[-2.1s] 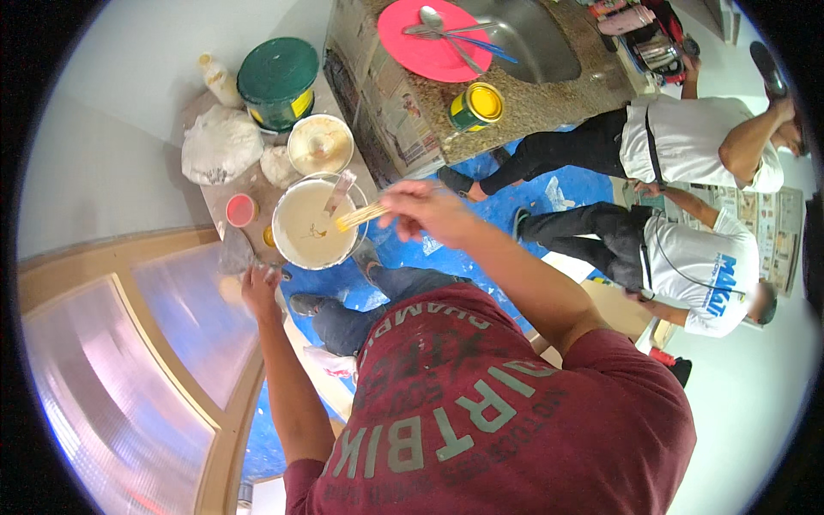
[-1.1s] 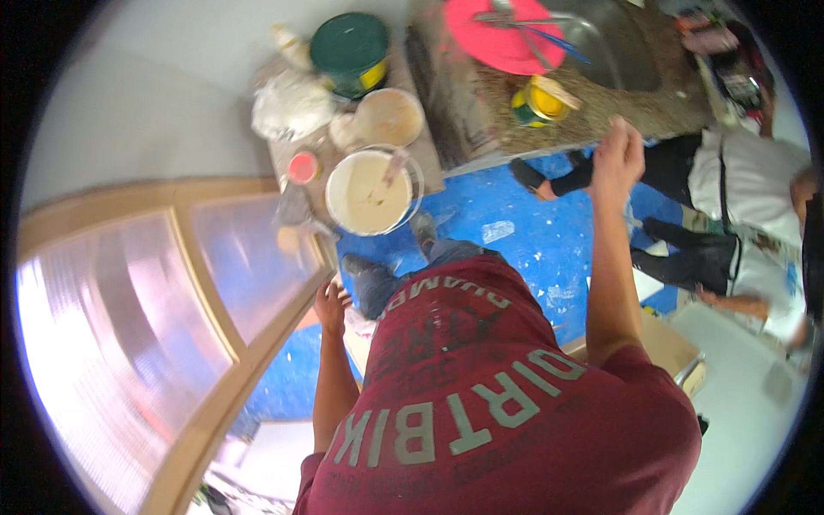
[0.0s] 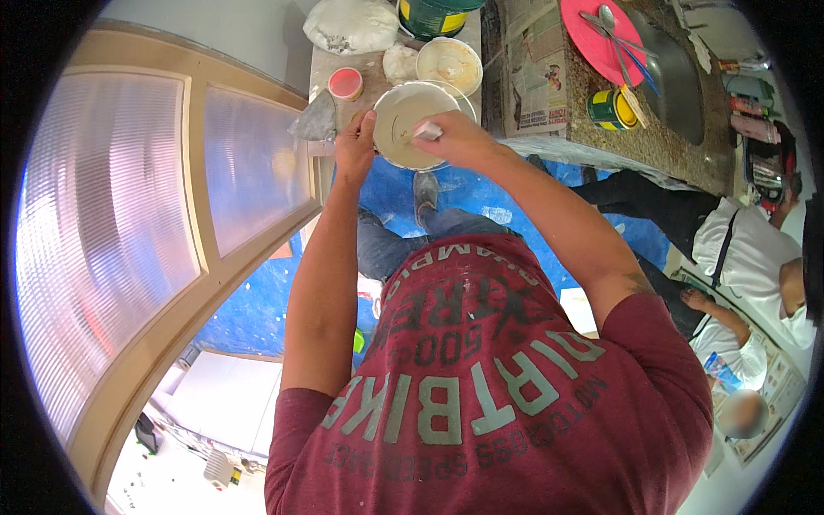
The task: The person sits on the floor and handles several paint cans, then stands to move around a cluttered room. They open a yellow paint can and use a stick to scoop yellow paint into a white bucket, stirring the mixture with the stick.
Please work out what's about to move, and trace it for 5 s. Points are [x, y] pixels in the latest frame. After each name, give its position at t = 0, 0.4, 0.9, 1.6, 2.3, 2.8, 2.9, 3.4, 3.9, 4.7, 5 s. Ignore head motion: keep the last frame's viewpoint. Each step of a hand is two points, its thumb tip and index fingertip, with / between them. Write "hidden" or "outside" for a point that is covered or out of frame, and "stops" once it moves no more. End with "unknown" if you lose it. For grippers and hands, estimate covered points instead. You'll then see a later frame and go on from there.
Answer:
long flat wooden stirring stick: [424, 131] [429, 125] [427, 132] [433, 115] [427, 133] [416, 138] [430, 123] [415, 138] [425, 127] [439, 110] [425, 107]
right hand: [417, 140]/[417, 132] [420, 137]/[424, 124] [420, 136]/[423, 123] [422, 130]/[426, 117] [419, 141]/[421, 129] [413, 140]/[412, 128] [418, 135]/[420, 126] [409, 143]/[412, 133] [419, 135]/[421, 127] [428, 128]/[430, 114] [421, 119]/[425, 107]

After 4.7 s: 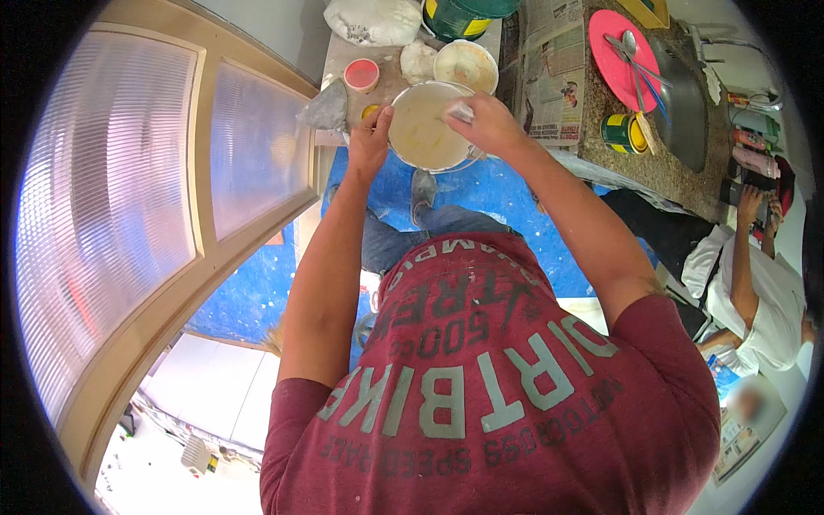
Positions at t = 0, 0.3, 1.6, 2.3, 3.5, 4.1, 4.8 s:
long flat wooden stirring stick: [455, 113] [442, 109] [453, 133] [455, 101] [459, 120] [451, 117] [451, 140]
right hand: [441, 130]/[445, 116] [437, 121]/[440, 109] [446, 142]/[451, 131] [442, 113]/[448, 98] [445, 133]/[447, 119] [440, 133]/[443, 119] [445, 143]/[449, 132]

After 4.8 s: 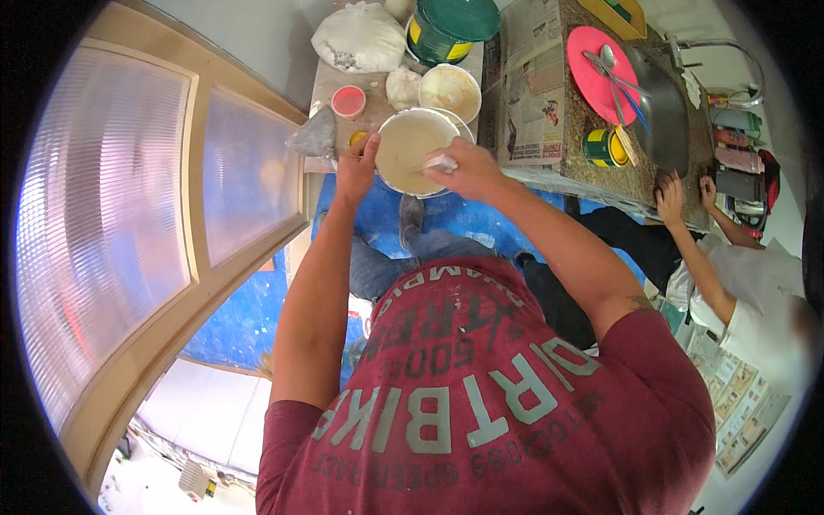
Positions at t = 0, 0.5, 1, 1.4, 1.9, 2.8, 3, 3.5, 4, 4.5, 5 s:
long flat wooden stirring stick: [435, 164] [415, 147] [439, 148] [448, 135] [432, 159] [448, 148] [434, 161] [435, 163] [432, 141] [430, 159] [434, 130]
right hand: [429, 166]/[433, 155] [409, 152]/[410, 143] [428, 165]/[430, 150] [436, 146]/[438, 132] [425, 168]/[431, 157] [438, 160]/[441, 148] [430, 167]/[434, 155] [431, 168]/[437, 160] [423, 150]/[427, 138] [421, 167]/[428, 153] [423, 146]/[424, 131]

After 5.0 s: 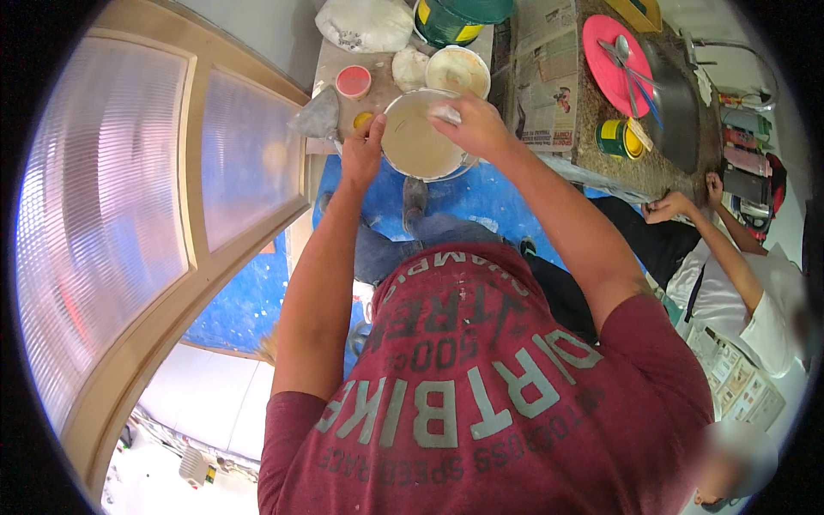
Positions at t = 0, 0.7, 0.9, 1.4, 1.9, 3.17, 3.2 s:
long flat wooden stirring stick: [443, 115] [437, 128] [416, 156] [433, 126] [434, 151] [457, 128] [456, 125]
right hand: [431, 130]/[432, 115] [428, 147]/[425, 132] [411, 166]/[409, 152] [424, 143]/[426, 126] [429, 159]/[427, 143] [451, 142]/[449, 127] [451, 132]/[450, 117]

